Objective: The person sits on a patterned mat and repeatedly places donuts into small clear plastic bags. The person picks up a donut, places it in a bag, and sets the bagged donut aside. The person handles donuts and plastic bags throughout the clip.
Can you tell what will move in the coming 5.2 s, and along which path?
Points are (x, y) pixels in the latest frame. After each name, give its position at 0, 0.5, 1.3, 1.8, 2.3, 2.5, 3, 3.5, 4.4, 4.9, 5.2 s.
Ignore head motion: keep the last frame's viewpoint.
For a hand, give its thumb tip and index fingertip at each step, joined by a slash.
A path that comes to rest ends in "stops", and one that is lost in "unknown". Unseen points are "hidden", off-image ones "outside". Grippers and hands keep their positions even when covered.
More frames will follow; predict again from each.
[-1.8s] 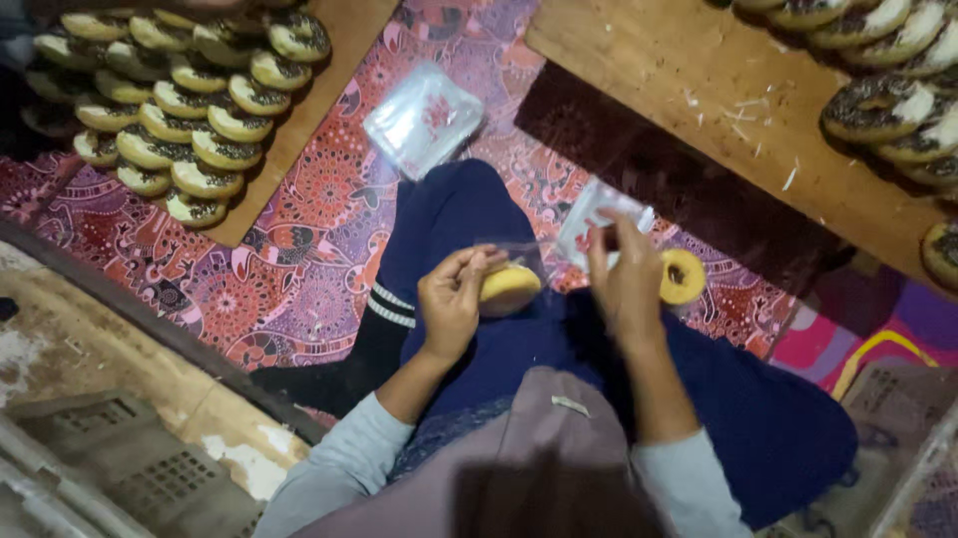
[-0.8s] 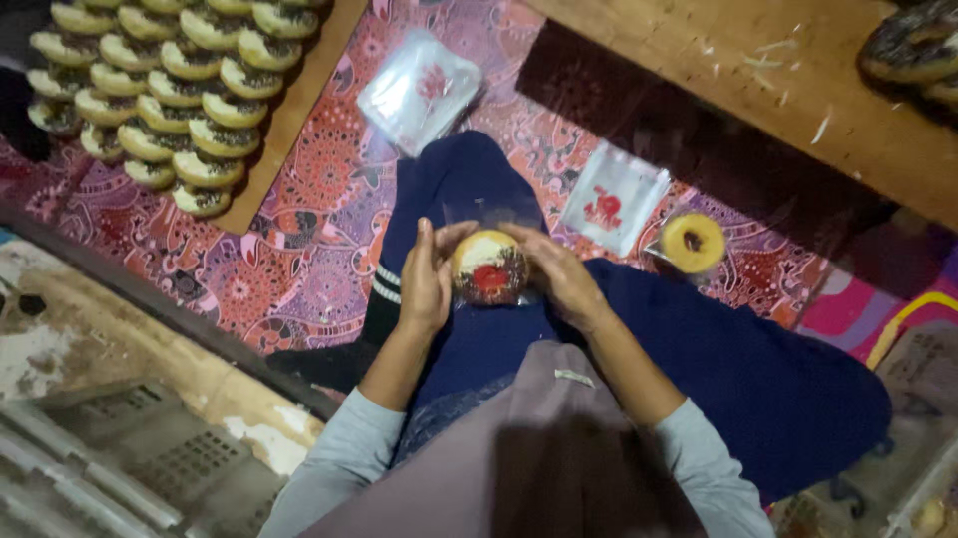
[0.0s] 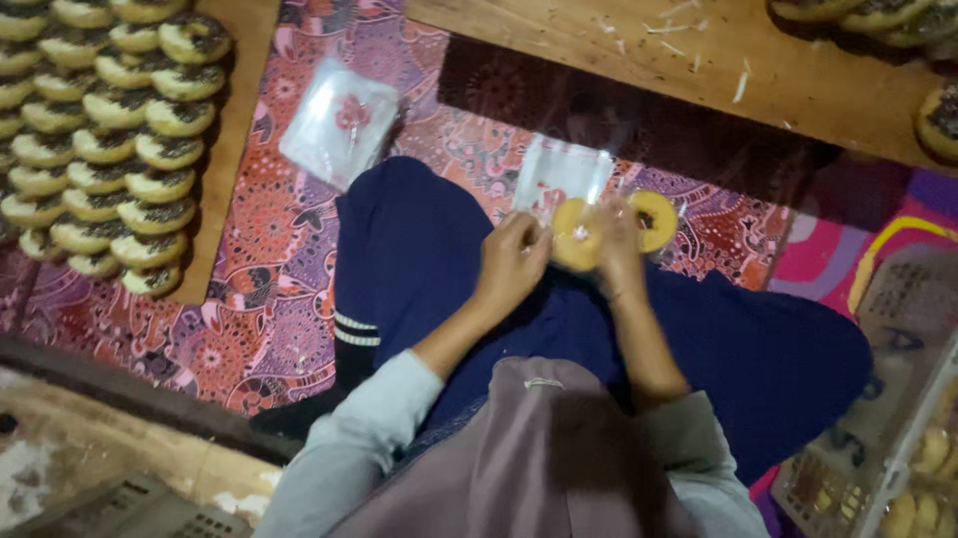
bagged donut: (578, 235) (642, 218) (695, 325) outside hidden hidden hidden hidden hidden hidden hidden
stack of bagged donuts: (650, 221) (650, 221) (722, 281) outside hidden hidden hidden hidden hidden hidden hidden
clear plastic bag with red logo: hidden hidden hidden hidden (558, 195) (550, 190) (590, 162) (576, 176) (669, 77) outside outside
left hand: (543, 227)/(535, 226) (641, 211)/(615, 205) (675, 240)/(661, 257) (450, 118)/(440, 78) (542, 162)/(539, 154) (549, 175)/(548, 151) (595, 152)/(575, 95) (557, 129)/(558, 134) (654, 65)/(632, 18) outside outside
right hand: (604, 204)/(606, 196) (682, 189)/(704, 193) (711, 337)/(759, 259) outside outside (690, 325)/(701, 283) (618, 172)/(619, 162) (612, 187)/(605, 180) (689, 90)/(709, 48) outside outside

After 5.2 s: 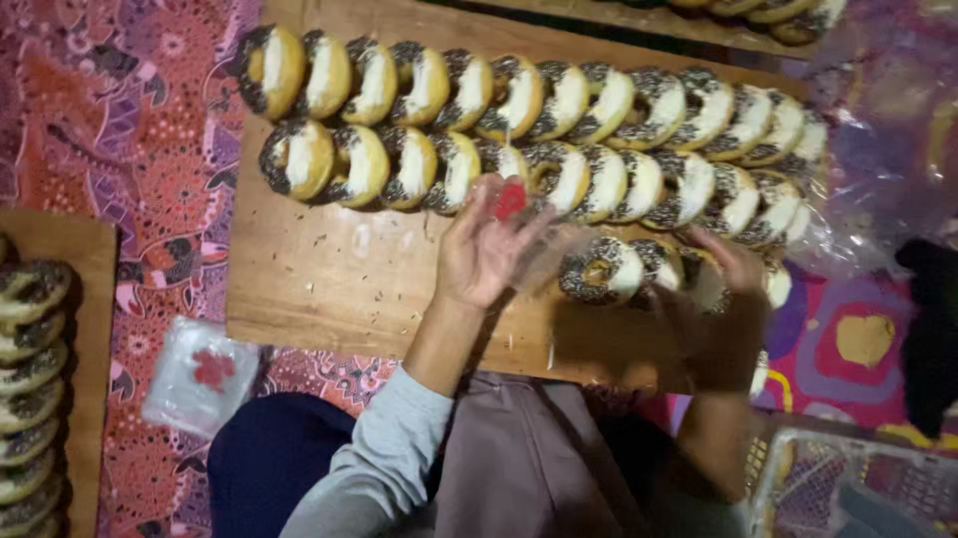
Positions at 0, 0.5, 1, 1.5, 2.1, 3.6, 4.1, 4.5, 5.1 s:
chocolate and cream donut: (599, 271) (576, 280) (531, 400) (469, 485) (414, 494) outside outside outside outside
clear plastic bag with red logo: (527, 232) (501, 230) (506, 372) (453, 460) (412, 488) outside outside outside outside
left hand: (481, 197)/(494, 187) (451, 199)/(499, 194) (445, 313)/(503, 283) (337, 423)/(412, 368) (459, 525)/(445, 512) outside outside outside outside
right hand: (638, 275)/(693, 225) (580, 321)/(612, 246) (529, 445)/(581, 367) (468, 512)/(520, 485) (434, 504)/(454, 479) outside/(322, 533) outside/(323, 488) outside/(326, 525) (342, 524)/(365, 524)

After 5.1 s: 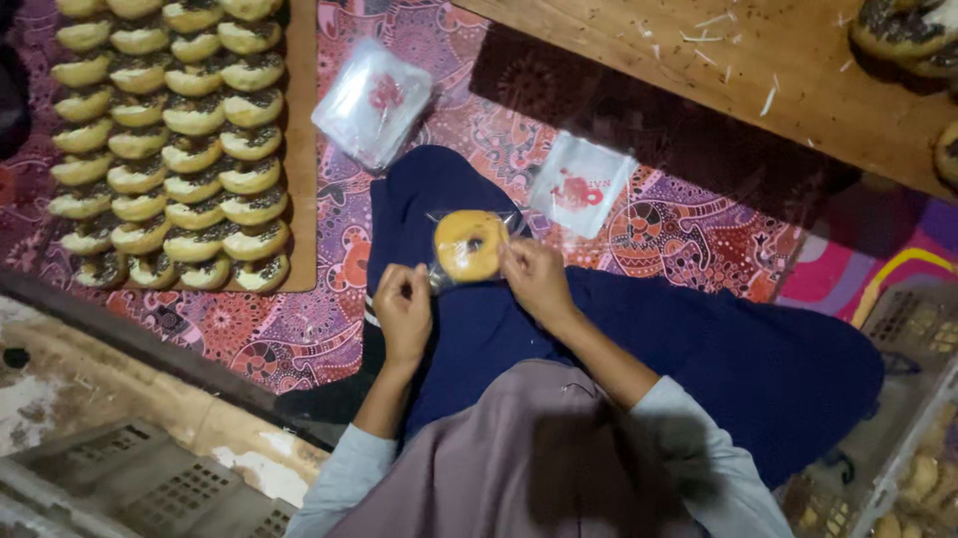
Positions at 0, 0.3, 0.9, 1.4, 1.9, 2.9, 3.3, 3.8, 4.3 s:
chocolate and cream donut: (470, 245) (594, 224) (695, 211) stops
chocolate and cream donut: (898, 30) (898, 30) (898, 30) (898, 30) (898, 30) (898, 30) (898, 30) (884, 59) (801, 29)
clear plastic bag with red logo: (470, 245) (594, 225) (692, 213) stops
clear plastic bag with red logo: (579, 185) (579, 185) (579, 186) (595, 186) (601, 189) (808, 144) (775, 118) (716, 44) (806, 32)
left hand: (424, 259)/(426, 273) (575, 225)/(569, 226) (576, 241)/(573, 234) (605, 218)/(596, 203) (597, 239)/(595, 231) (759, 195)/(771, 173) (755, 68)/(748, 57) (659, 3)/(710, 6) (800, 96)/(732, 39)
right hand: (501, 244)/(512, 260) (616, 201)/(621, 186) (776, 203)/(810, 170) (631, 215)/(631, 212) (608, 239)/(610, 232) (760, 191)/(783, 146) (817, 124)/(813, 108) (854, 103)/(917, 49) (772, 64)/(874, 8)

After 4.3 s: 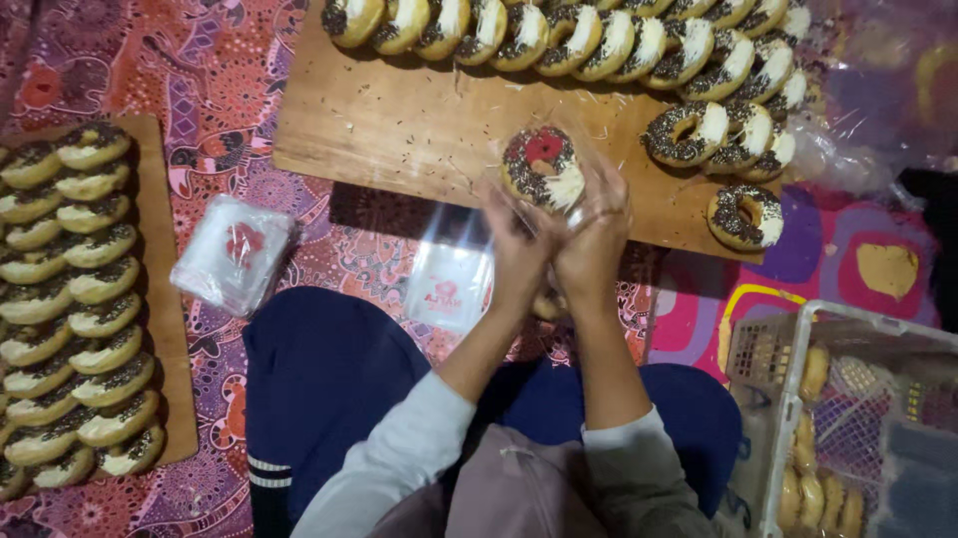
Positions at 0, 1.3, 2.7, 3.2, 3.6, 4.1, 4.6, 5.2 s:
chocolate and cream donut: (542, 169) (293, 414) (318, 397) (349, 386) (541, 284) (554, 294) stops
clear plastic bag with red logo: (545, 172) (314, 394) (329, 390) (353, 386) (541, 284) (557, 298) stops
clear plastic bag with red logo: (448, 287) (448, 287) (448, 287) (448, 287) (448, 287) (459, 281) (477, 271) (571, 233)
left hand: (556, 221)/(501, 178) (283, 395)/(295, 385) (299, 382)/(311, 383) (313, 416)/(315, 420) (454, 268)/(450, 253) (465, 285)/(465, 274) (462, 242)/(457, 217) (538, 183)/(535, 169)
right hand: (525, 201)/(583, 150) (343, 327)/(329, 294) (356, 359)/(346, 355) (413, 373)/(413, 375) (566, 265)/(562, 273) (505, 256)/(527, 234) (506, 267)/(511, 249) (599, 243)/(623, 245)

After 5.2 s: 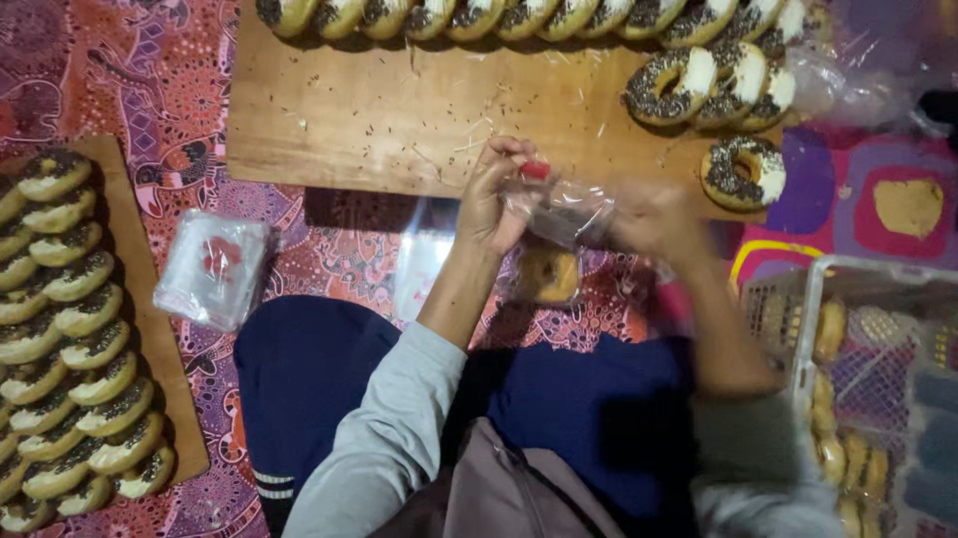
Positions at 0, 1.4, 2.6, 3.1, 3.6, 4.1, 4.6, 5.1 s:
chocolate and cream donut: (669, 85) (450, 263) (315, 407) (312, 413) (367, 374) (568, 256) (552, 260) (883, 383)
clear plastic bag with red logo: (558, 202) (455, 253) (358, 360) (355, 374) (386, 352) (568, 250) (550, 257) (882, 376)
left hand: (516, 148)/(512, 132) (484, 364)/(471, 322) (270, 450)/(276, 433) (280, 405)/(290, 402) (334, 409)/(336, 414) (519, 265)/(517, 264) (512, 245)/(521, 255) (477, 242)/(471, 262)
right hand: (590, 209)/(618, 208) (458, 293)/(477, 230) (365, 415)/(358, 366) (339, 380)/(326, 369) (424, 344)/(421, 343) (580, 239)/(594, 238) (563, 245)/(561, 234) (832, 378)/(876, 356)

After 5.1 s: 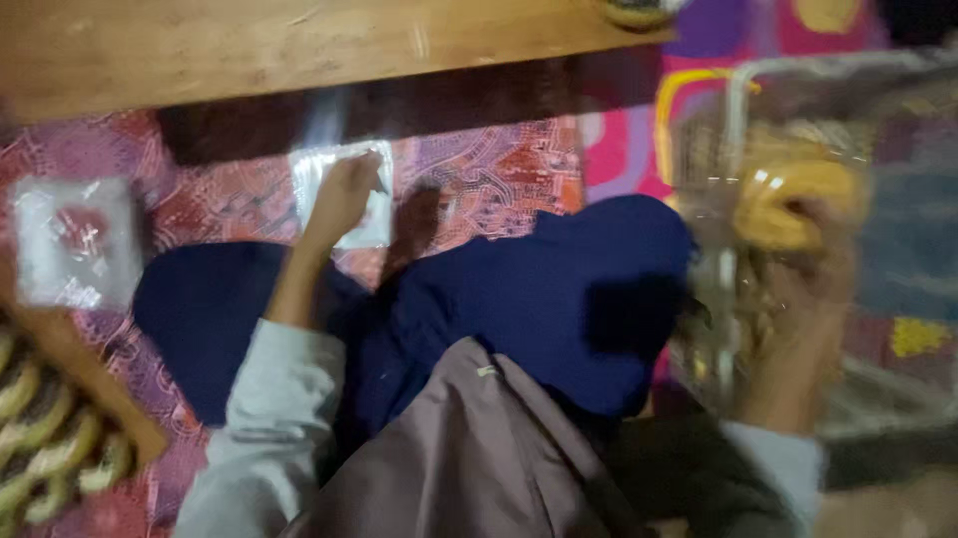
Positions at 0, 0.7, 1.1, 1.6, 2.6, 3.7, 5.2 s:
chocolate and cream donut: (636, 9) (636, 9) (636, 9) (636, 9) (636, 9) (636, 9) (607, 0)
clear plastic bag with red logo: (344, 194) (348, 194) (321, 186) (374, 188) (215, 7) (369, 205) (438, 29)
left hand: (377, 158)/(379, 184) (323, 165)/(320, 165) (362, 207)/(338, 172) (373, 157)/(367, 141) (232, 41)/outside (346, 194)/(346, 179) (390, 3)/outside
right hand: (751, 211)/(787, 179) (592, 265)/(595, 226) (368, 173)/(371, 160) (409, 181)/(388, 144) (426, 137)/(421, 118) (396, 174)/(409, 144) (594, 50)/outside

